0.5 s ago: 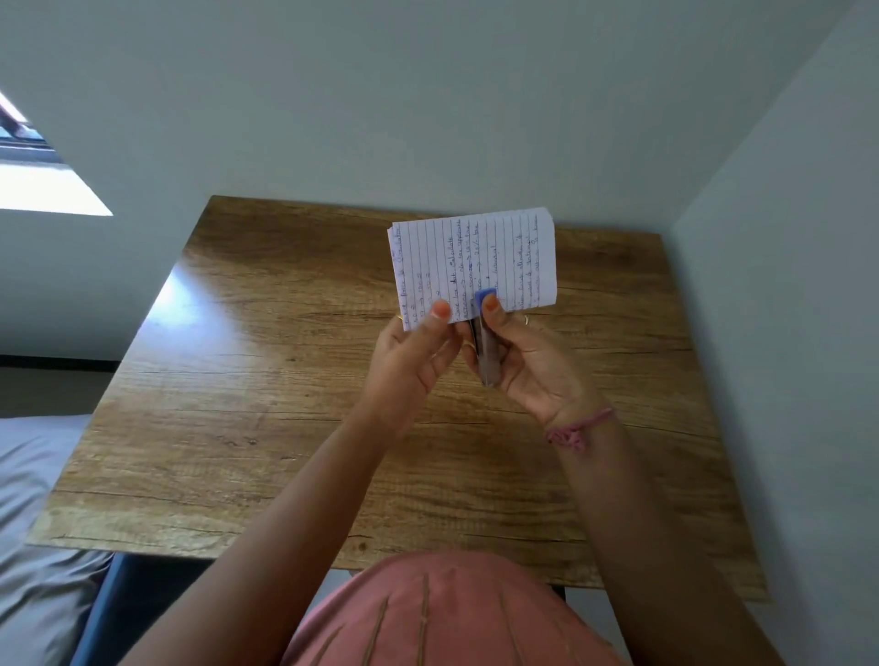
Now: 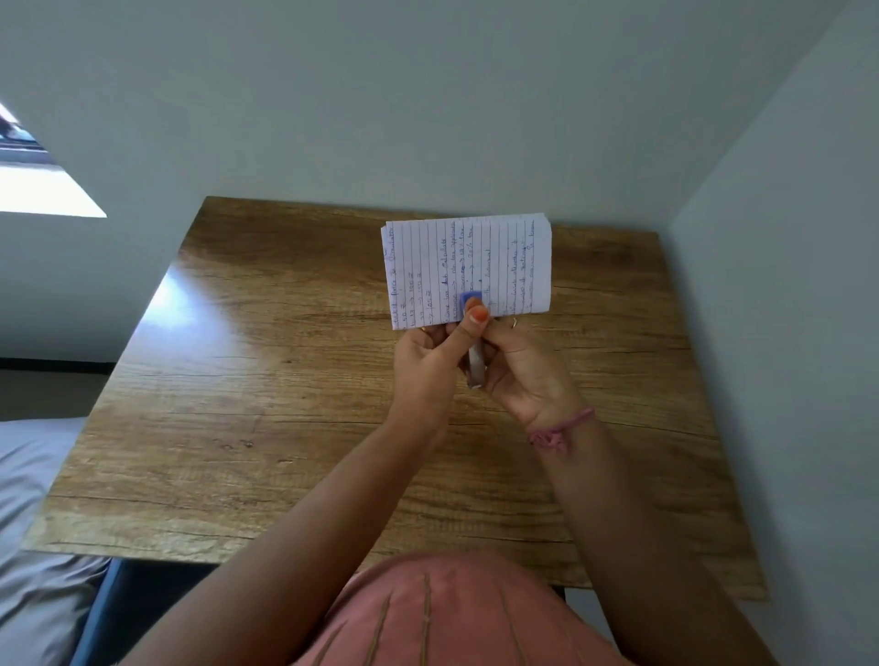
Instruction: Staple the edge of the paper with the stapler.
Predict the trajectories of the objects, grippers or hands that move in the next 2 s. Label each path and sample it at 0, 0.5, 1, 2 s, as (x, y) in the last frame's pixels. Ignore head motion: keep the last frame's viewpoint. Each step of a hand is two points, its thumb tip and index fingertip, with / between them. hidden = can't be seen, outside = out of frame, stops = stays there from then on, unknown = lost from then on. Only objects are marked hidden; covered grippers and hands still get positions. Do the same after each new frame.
folded lined paper with handwriting: (467, 269) (468, 273) (435, 281) (355, 291)
small blue and silver stapler: (474, 342) (484, 342) (471, 357) (505, 298)
left hand: (480, 316)/(479, 309) (421, 292)/(434, 292) (372, 293)/(371, 284) (349, 334)/(336, 335)
right hand: (462, 311)/(452, 309) (472, 313)/(461, 303) (461, 329)/(447, 332) (493, 295)/(512, 286)

